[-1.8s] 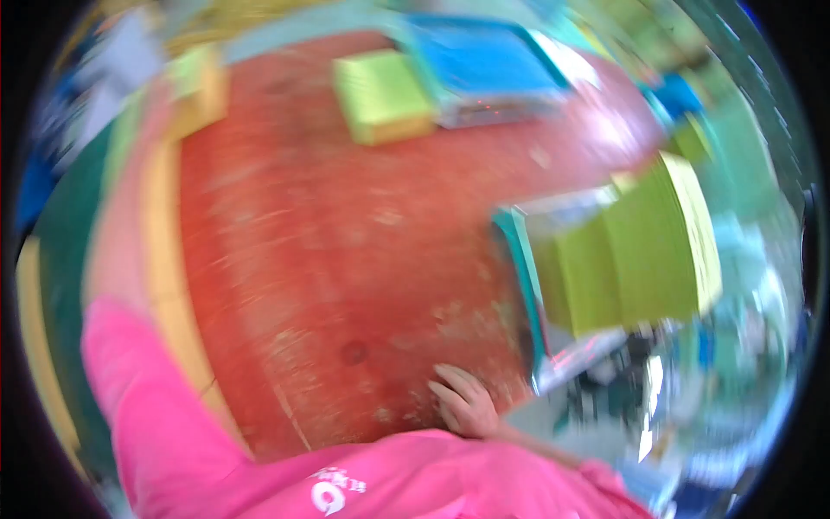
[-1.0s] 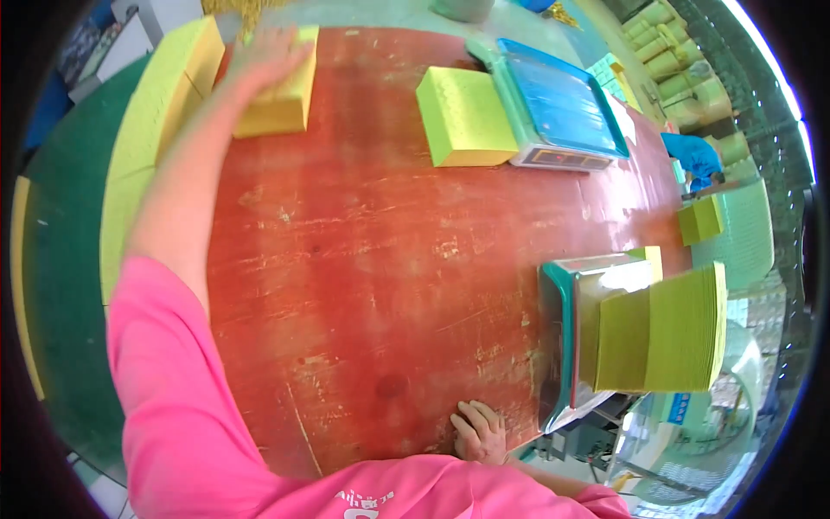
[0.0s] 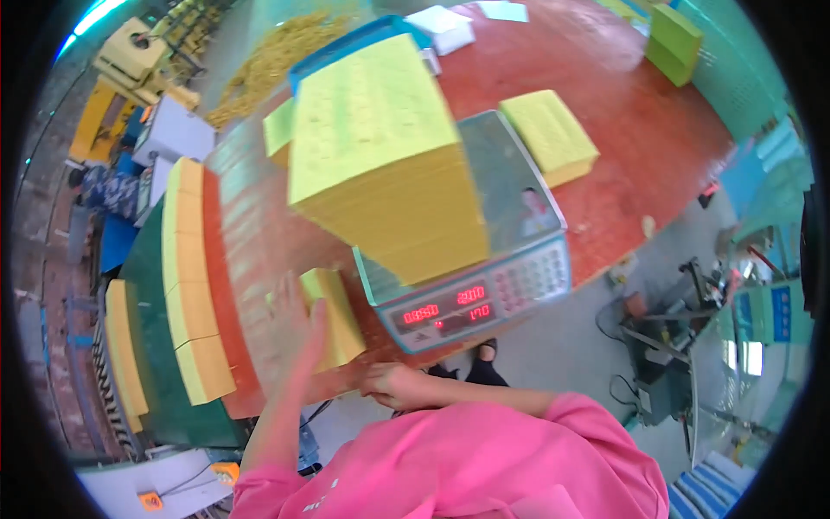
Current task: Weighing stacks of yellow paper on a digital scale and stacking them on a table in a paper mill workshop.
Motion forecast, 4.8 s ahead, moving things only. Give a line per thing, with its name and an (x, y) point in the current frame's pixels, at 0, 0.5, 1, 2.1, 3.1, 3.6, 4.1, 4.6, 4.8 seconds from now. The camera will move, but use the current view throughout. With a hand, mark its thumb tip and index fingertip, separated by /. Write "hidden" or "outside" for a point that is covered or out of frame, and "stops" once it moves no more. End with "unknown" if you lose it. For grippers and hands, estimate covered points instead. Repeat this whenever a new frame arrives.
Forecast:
left hand: (318, 304)/(289, 276) (308, 297)/(283, 270) (322, 347)/(305, 311) (294, 369)/(283, 337) (324, 372)/(308, 341) (320, 362)/(308, 335) (318, 361)/(308, 341) (315, 357)/(312, 347) (306, 356)/(304, 347)
right hand: (373, 397)/(370, 394) (376, 380)/(372, 375) (407, 391)/(401, 387) (572, 338)/(563, 337) (561, 166)/(547, 130) (589, 154)/(578, 120) (564, 349)/(557, 341) (431, 377)/(418, 377) (388, 365)/(378, 355)

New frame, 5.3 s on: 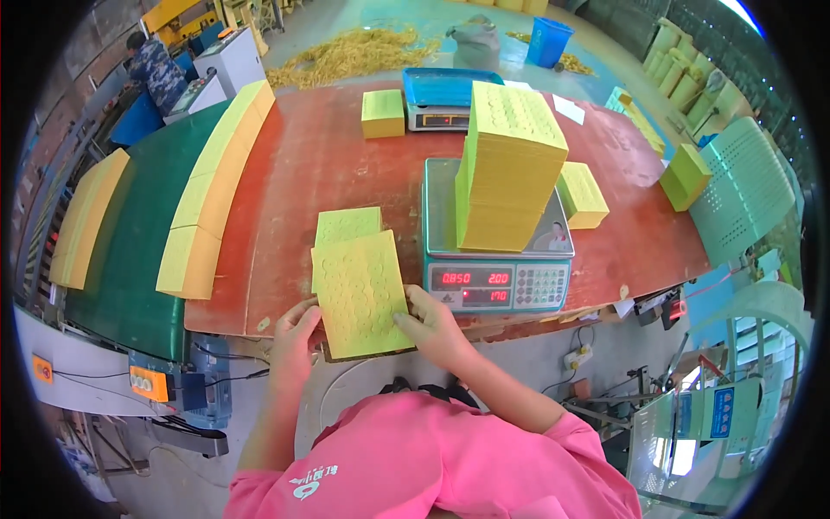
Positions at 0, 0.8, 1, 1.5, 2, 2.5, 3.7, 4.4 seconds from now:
thin bunch of yellow sheets: (362, 295) (452, 233) (464, 242) (508, 42) (516, 101) (509, 106) hidden hidden
left hand: (316, 308)/(327, 302) (337, 243)/(346, 233) (412, 252)/(425, 238) (439, 24)/(465, 51) (479, 92)/(476, 103) (471, 100)/(467, 111) (267, 240)/(272, 252) (302, 243)/(302, 252)
right hand: (397, 316)/(391, 294) (536, 280)/(563, 236) (519, 273)/(519, 230) (558, 43)/(544, 41) (552, 110)/(544, 111) (544, 114)/(540, 112) (596, 250)/(589, 241) (584, 251)/(576, 241)

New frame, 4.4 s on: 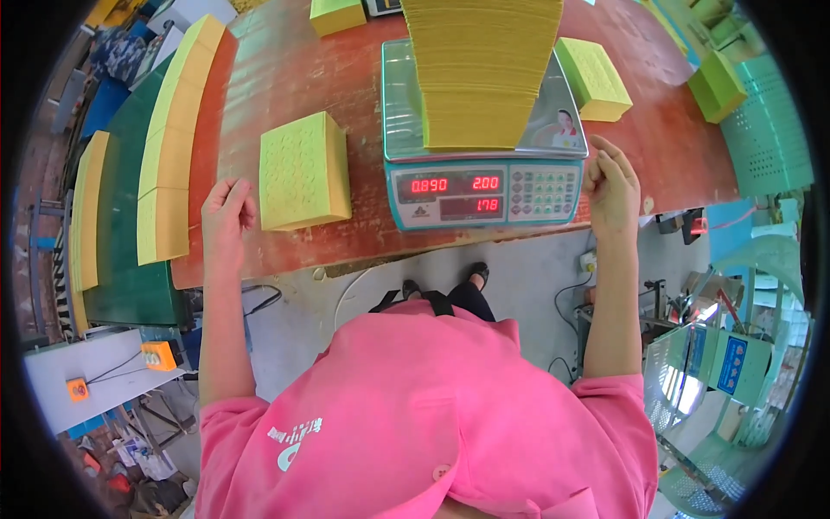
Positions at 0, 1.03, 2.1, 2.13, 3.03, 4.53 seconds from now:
thin bunch of yellow sheets: hidden (294, 168) (343, 227) (343, 225) outside outside
left hand: (242, 182)/(245, 191) (305, 222)/(300, 210) (322, 305)/(305, 291) (322, 301)/(312, 287) outside outside
right hand: (600, 154)/(589, 139) (553, 179)/(542, 167) (371, 238)/(357, 229) (368, 239)/(355, 229) outside outside

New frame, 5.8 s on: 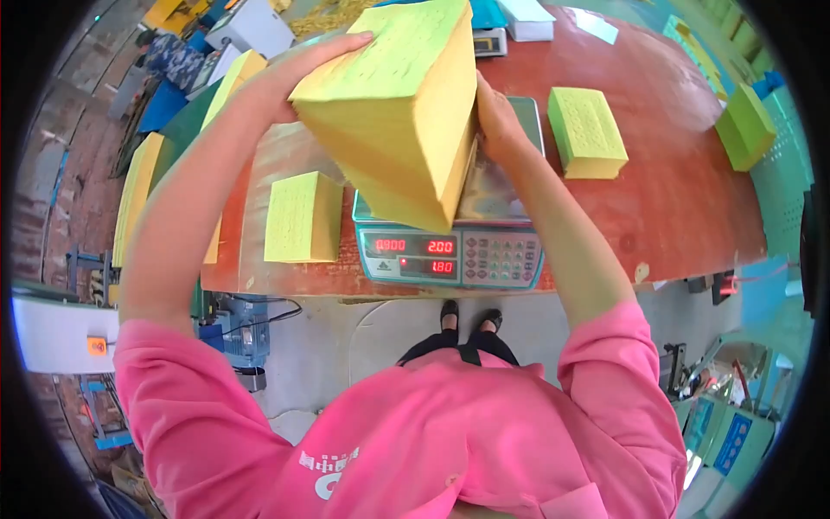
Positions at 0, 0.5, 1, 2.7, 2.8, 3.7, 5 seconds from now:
short yellow paper stack: (303, 218) (303, 218) (303, 218) (303, 218) (303, 218) (303, 227) (595, 254)
tall yellow paper stack: (396, 114) (412, 121) (468, 164) (752, 129) (741, 120) stops
left hand: (361, 38)/(376, 57) (364, 49)/(375, 62) (369, 105)/(395, 101) (762, 167)/(758, 162) (750, 194)/(743, 182) (286, 238)/(274, 229) (576, 280)/(546, 245)
right hand: (474, 69)/(451, 89) (458, 249)/(438, 249) (541, 242)/(520, 229) (737, 190)/(740, 187) (738, 182)/(738, 178) (451, 359)/(443, 345) (615, 289)/(599, 283)

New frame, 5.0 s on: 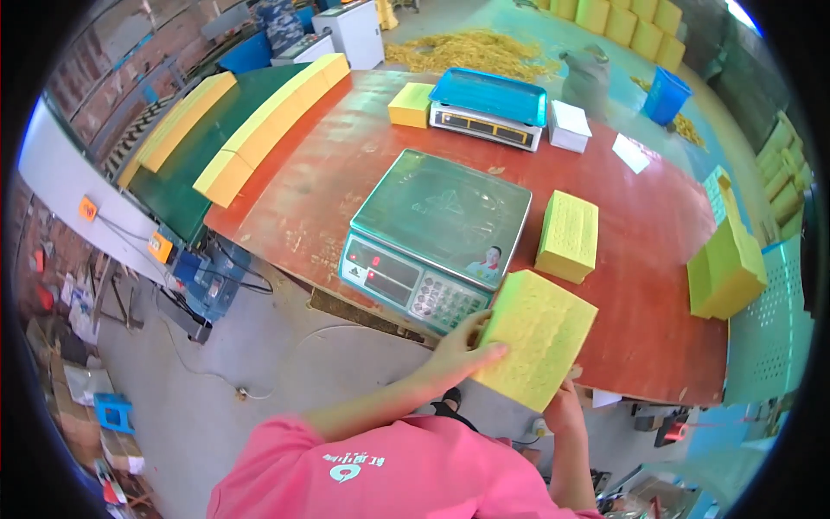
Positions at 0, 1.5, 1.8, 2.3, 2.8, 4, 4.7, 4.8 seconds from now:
short yellow paper stack: (534, 340) hidden hidden hidden hidden (546, 315) stops
left hand: (502, 347)/(493, 314) (173, 263)/(164, 249) stops
right hand: (542, 378)/(530, 369) (267, 299)/(269, 295) (254, 294)/(257, 291) (265, 260)/(262, 255) (297, 252)/(294, 241) (305, 242)/(306, 232) stops

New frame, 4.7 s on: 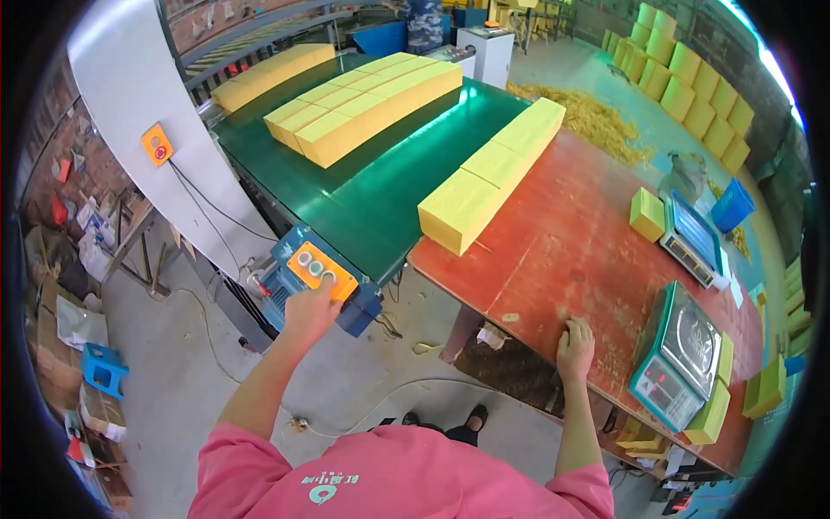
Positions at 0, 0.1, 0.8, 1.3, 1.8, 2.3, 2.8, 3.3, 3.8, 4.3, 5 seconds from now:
yellow paper block: (458, 211) (458, 211) (458, 211) (458, 211) (458, 211) (458, 211) (458, 211) (458, 211) (458, 211) (511, 302) (677, 320)
left hand: (339, 303)/(330, 282) (338, 303)/(329, 282) (334, 302)/(322, 282) (326, 303)/(316, 282) (322, 301)/(312, 280) (320, 300)/(309, 279) (322, 301)/(312, 278) (320, 304)/(314, 281) (462, 229)/(462, 207) (531, 308)/(536, 270) (674, 320)/(677, 318)
right hand: (567, 334)/(570, 324) (567, 335)/(569, 324) (564, 335)/(566, 324) (552, 343)/(553, 332) (549, 345)/(549, 336) unknown

